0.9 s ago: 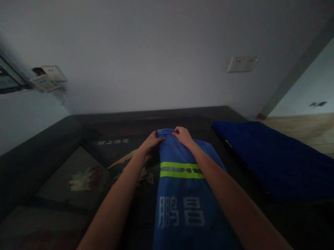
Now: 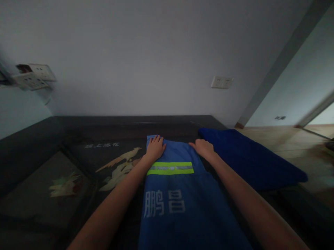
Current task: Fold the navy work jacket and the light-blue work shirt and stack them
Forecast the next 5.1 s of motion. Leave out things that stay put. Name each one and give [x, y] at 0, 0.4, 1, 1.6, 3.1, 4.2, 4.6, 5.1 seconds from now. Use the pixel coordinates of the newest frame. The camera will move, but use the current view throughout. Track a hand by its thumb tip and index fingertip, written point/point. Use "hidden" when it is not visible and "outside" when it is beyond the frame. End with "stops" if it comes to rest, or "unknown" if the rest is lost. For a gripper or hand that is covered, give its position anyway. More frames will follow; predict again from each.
light-blue work shirt: [183, 200] [182, 203] [182, 201] [177, 201] [173, 204] stops
left hand: [165, 144]/[164, 138] [166, 146]/[165, 138] [148, 137]/[149, 133] [151, 142]/[148, 143] [163, 160]/[165, 150] [162, 193]/[168, 179] [160, 195]/[164, 182] outside
right hand: [189, 143]/[195, 146] [190, 151]/[194, 150] [192, 150]/[197, 152] [193, 160]/[195, 159] [176, 161]/[177, 151] [181, 176]/[178, 164] [184, 178]/[180, 165] outside/[195, 220]

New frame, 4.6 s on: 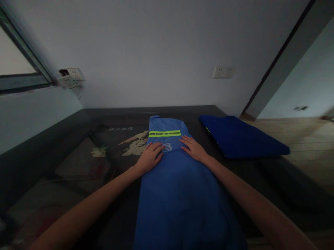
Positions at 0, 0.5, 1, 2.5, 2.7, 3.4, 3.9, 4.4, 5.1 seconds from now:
light-blue work shirt: [177, 179] [177, 179] [177, 179] [178, 184] [177, 184] [179, 186] [179, 186] [179, 189] [182, 197]
left hand: [163, 155]/[166, 149] [167, 197]/[175, 183] [156, 189]/[161, 178] [150, 179]/[151, 164] [154, 210]/[162, 192] [161, 236]/[175, 216] [159, 249]/[175, 232] outside outside
right hand: [181, 148]/[179, 140] [191, 186]/[186, 169] [209, 176]/[206, 170] [218, 180]/[215, 174] [220, 191]/[221, 183] [237, 216]/[230, 204] [241, 225]/[237, 214] [241, 232]/[235, 221] [241, 248]/outside

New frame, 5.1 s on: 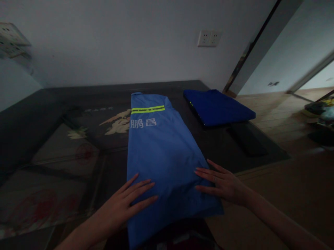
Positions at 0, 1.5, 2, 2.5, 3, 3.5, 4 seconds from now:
light-blue work shirt: [164, 158] hidden [169, 148] [165, 141] [164, 144] stops

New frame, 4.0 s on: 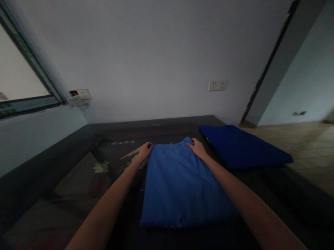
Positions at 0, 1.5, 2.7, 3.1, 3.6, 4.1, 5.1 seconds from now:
light-blue work shirt: [178, 185] [182, 179] [179, 183] stops
left hand: [152, 146]/[153, 146] [163, 152]/[162, 145] [149, 221]/[151, 211] [149, 224]/[146, 209] [144, 228]/[141, 207] [147, 221]/[149, 222] [147, 215]/[142, 199]
right hand: [188, 143]/[190, 141] [199, 152]/[195, 150] unknown

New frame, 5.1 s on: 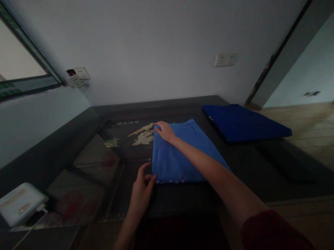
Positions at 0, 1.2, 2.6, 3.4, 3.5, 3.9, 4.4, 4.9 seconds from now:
left hand: [156, 173]/[151, 163] [163, 185]/[165, 168] [157, 176]/[153, 183] [159, 174]/[157, 167] [169, 173]/[170, 165] [175, 176]/[178, 161] [175, 176]/[176, 160] [174, 154]/[172, 143]
right hand: [156, 128]/[155, 125] [227, 176]/[229, 175] [224, 171]/[237, 176] [243, 166]/[239, 162] [224, 164]/[220, 158] [203, 166]/[204, 153] [205, 166]/[206, 153] [196, 140]/[197, 130]

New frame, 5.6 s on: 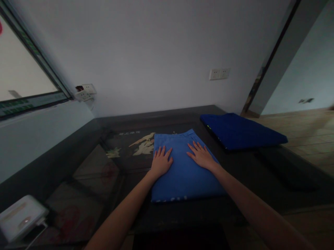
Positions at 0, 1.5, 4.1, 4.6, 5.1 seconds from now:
light-blue work shirt: [183, 167] [183, 167] [183, 166] [189, 153] [223, 125]
left hand: [172, 157]/[171, 148] [170, 142]/[166, 136] [162, 136]/[164, 137] unknown
right hand: [187, 152]/[189, 144] [182, 140]/[185, 135] [214, 169]/[209, 162] [217, 159]/[210, 145] [255, 124]/[244, 115]

